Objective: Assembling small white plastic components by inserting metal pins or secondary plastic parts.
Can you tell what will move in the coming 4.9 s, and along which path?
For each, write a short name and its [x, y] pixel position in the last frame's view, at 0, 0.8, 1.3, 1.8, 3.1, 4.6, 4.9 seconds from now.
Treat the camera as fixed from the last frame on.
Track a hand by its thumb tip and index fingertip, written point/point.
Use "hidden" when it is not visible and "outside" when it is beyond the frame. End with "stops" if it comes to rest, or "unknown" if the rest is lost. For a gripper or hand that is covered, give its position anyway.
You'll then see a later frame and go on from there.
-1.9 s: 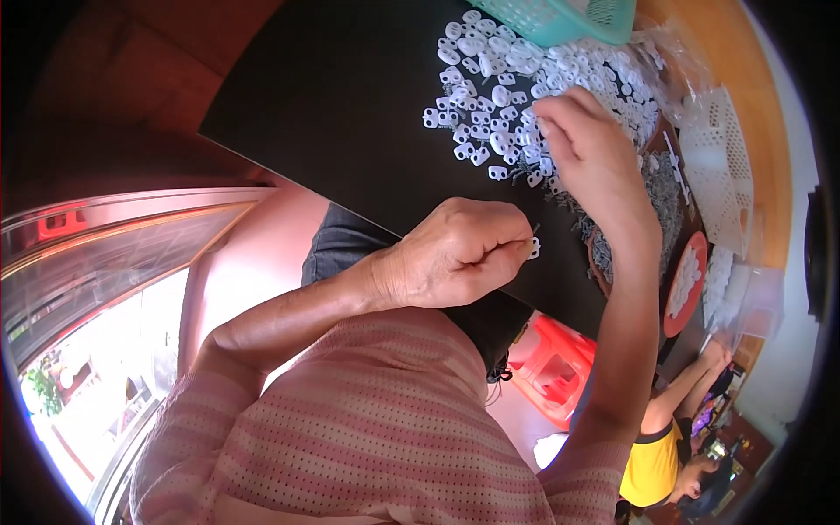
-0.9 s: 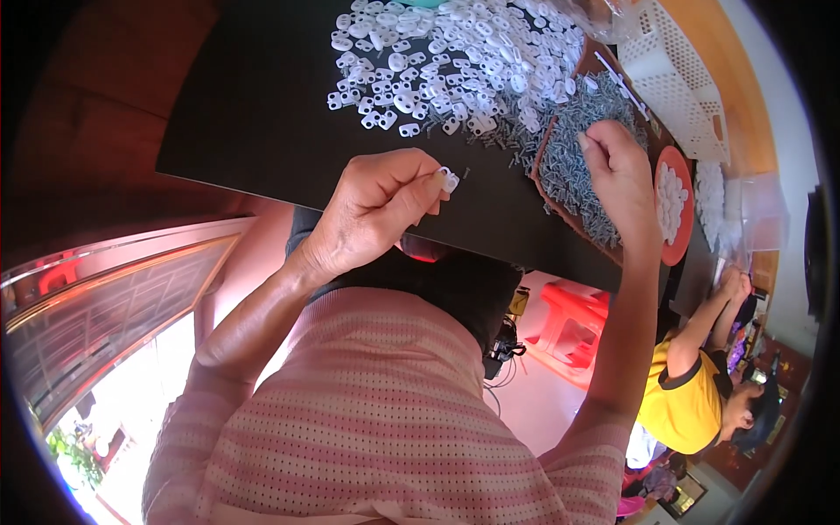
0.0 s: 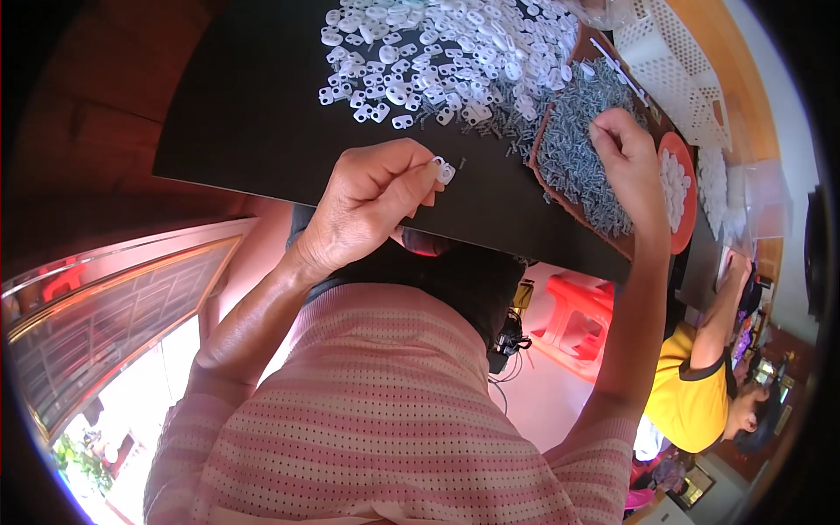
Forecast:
white two-hole plastic insert: [444, 171] [438, 160] [438, 159] [435, 160] [436, 168] [413, 155] [390, 143]
small metal spring: hidden [462, 147] hidden hidden [447, 162] [424, 144] [400, 130]
left hand: [432, 167]/[438, 185] [427, 159]/[438, 178] [425, 158]/[436, 177] [428, 155]/[435, 180] [426, 176]/[423, 182] [392, 151]/[414, 168] [366, 136]/[390, 151]
right hand: [595, 128]/[600, 131] [470, 143]/[479, 147] [446, 146]/[459, 153] [440, 143]/[456, 156] [406, 44]/[405, 30] [418, 131]/[425, 141] [420, 148]/[415, 138]

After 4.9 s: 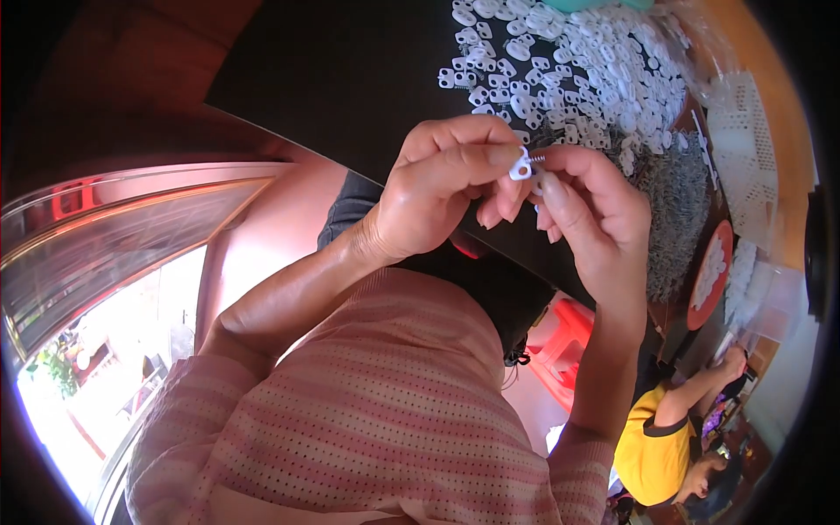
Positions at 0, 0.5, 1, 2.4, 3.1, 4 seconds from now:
white two-hole plastic insert: [521, 167] [518, 182] [538, 205] [542, 193] [556, 204] hidden
small metal spring: [537, 159] [534, 178] hidden hidden hidden hidden
white oval plastic housing: [537, 194] [548, 180] [562, 206] [554, 194] [565, 204] hidden
left hand: [498, 149]/[518, 176] [500, 162]/[506, 195] [520, 195]/[523, 218] [536, 174]/[540, 202] [545, 187]/[546, 206] [535, 201]/[518, 229]
right hand: [543, 180]/[538, 166] [559, 161]/[539, 174] [569, 176]/[562, 203] [518, 213]/[555, 163] [542, 210]/[568, 192] [506, 222]/[560, 221]

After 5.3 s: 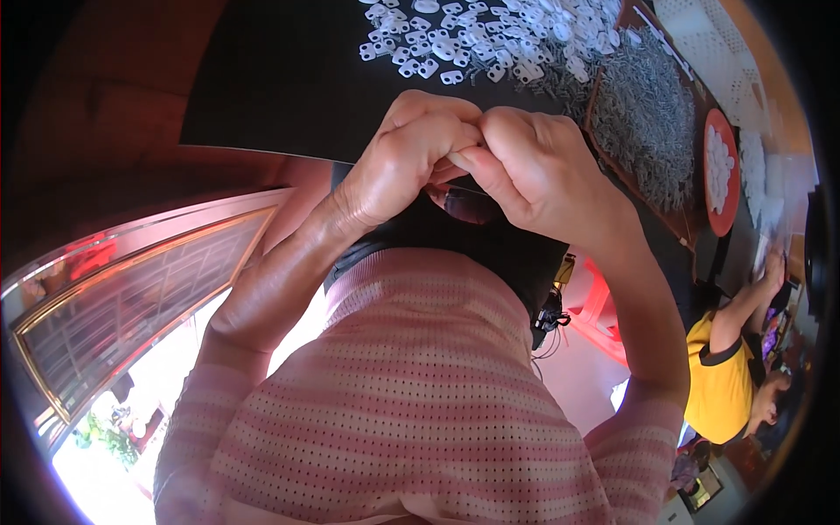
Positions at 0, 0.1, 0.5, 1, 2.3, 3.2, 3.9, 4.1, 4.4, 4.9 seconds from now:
left hand: [468, 138]/[459, 163] [468, 139]/[461, 162] [480, 126]/[471, 161] [475, 141]/[457, 170] [494, 140]/[455, 160] [509, 145]/[493, 159] [489, 160]/[477, 205] [497, 155]/[497, 208] [531, 136]/[524, 194] [568, 140]/[559, 171]
right hand: [455, 163]/[494, 149] [454, 162]/[495, 147] [510, 122]/[510, 142] [731, 154]/[723, 162] outside [527, 166]/[534, 162] [490, 194]/[524, 180] [498, 184]/[535, 174] [534, 171]/[561, 164] [588, 150]/[591, 159]

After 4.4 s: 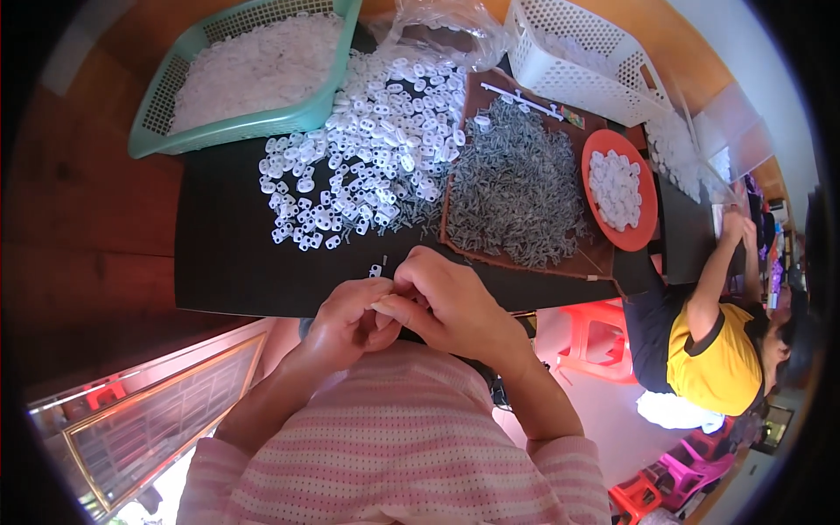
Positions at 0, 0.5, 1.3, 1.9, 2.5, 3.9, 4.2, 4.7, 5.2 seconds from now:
white two-hole plastic insert: hidden hidden [417, 301] [421, 293] [420, 287] [441, 286] [428, 281] [415, 270] [380, 265]
left hand: [382, 279]/[390, 319] [407, 273]/[414, 293] [413, 298]/[405, 306] [414, 299]/[403, 303] [413, 284]/[407, 295] [432, 279]/[442, 286] [420, 271]/[429, 282] [404, 264]/[414, 279] [372, 260]/[376, 278]
right hand: [384, 307]/[404, 294] [417, 279]/[429, 280] [523, 157]/[529, 155] [525, 158]/[531, 158] [489, 181]/[500, 177] [422, 249]/[411, 217] [412, 240]/[400, 219] [409, 255]/[415, 258] [378, 248]/[392, 258]

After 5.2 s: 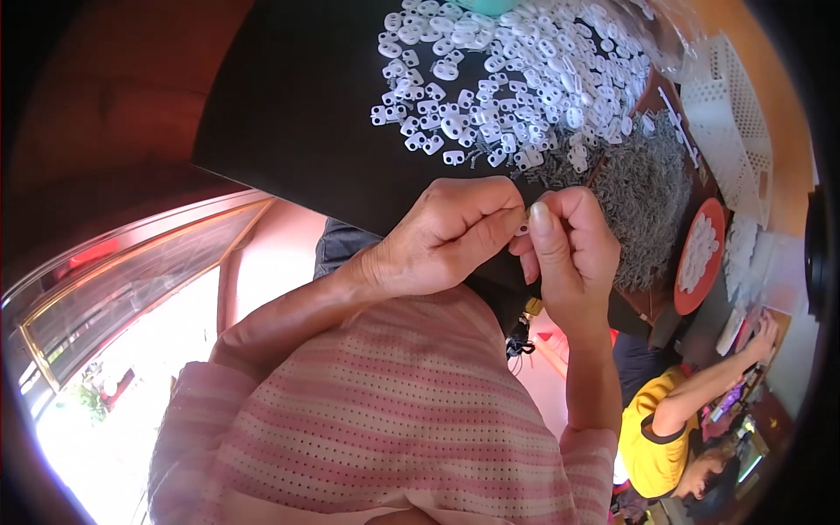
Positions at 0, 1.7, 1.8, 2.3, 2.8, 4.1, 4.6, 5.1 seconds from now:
white two-hole plastic insert: [522, 226] [509, 231] [508, 231] [509, 232] [509, 231] [486, 209] [497, 236] [505, 236]
small metal spring: hidden [521, 223] [518, 223] [521, 223] [519, 221] [497, 199] [508, 228] hidden
white oval plastic housing: hidden hidden hidden hidden hidden [503, 203] [525, 225] [519, 227]
left hand: [517, 217]/[506, 236] [499, 227]/[494, 231] [499, 228]/[495, 231] [503, 228]/[495, 232] [499, 227]/[493, 232] [472, 191]/[484, 216] [492, 224]/[483, 241] [500, 229]/[484, 241]
right hand: [534, 208]/[536, 223] [464, 76]/[474, 59] [465, 76]/[475, 59] [498, 66]/[499, 58] [514, 102]/[499, 81] [513, 203]/[506, 198] [529, 197]/[526, 227] [518, 201]/[525, 230]

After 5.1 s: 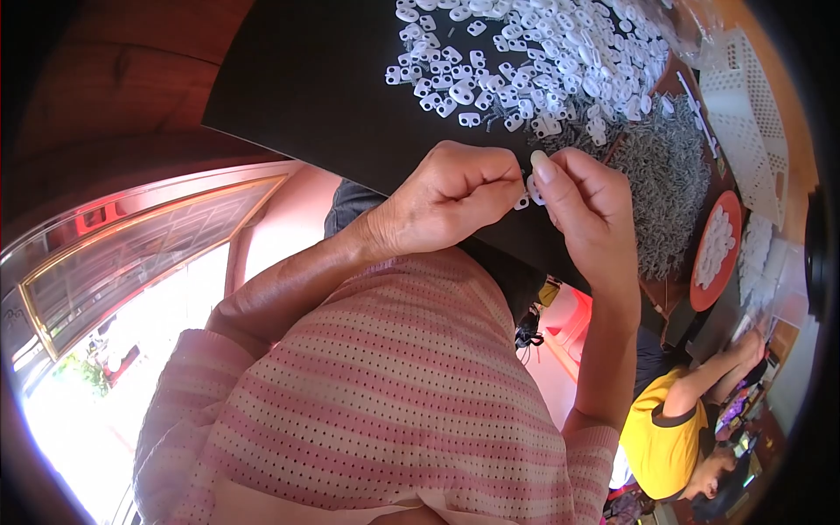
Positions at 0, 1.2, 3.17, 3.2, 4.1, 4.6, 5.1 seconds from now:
white two-hole plastic insert: [521, 201] [528, 192] [527, 211] [528, 211] [635, 217] hidden hidden
white oval plastic housing: [535, 190] [538, 189] [531, 211] [532, 211] [638, 218] hidden hidden
left hand: [516, 193]/[499, 205] [524, 180]/[522, 195] [518, 201]/[505, 215] [518, 201]/[506, 215] [524, 205]/[481, 218] [526, 218]/[484, 222] [523, 225]/[483, 224]
right hand: [536, 162]/[542, 196] [519, 204]/[542, 166] [495, 221]/[538, 214] [498, 221]/[535, 211] [649, 218]/[641, 225] [708, 218]/[704, 223] [517, 81]/[524, 72]

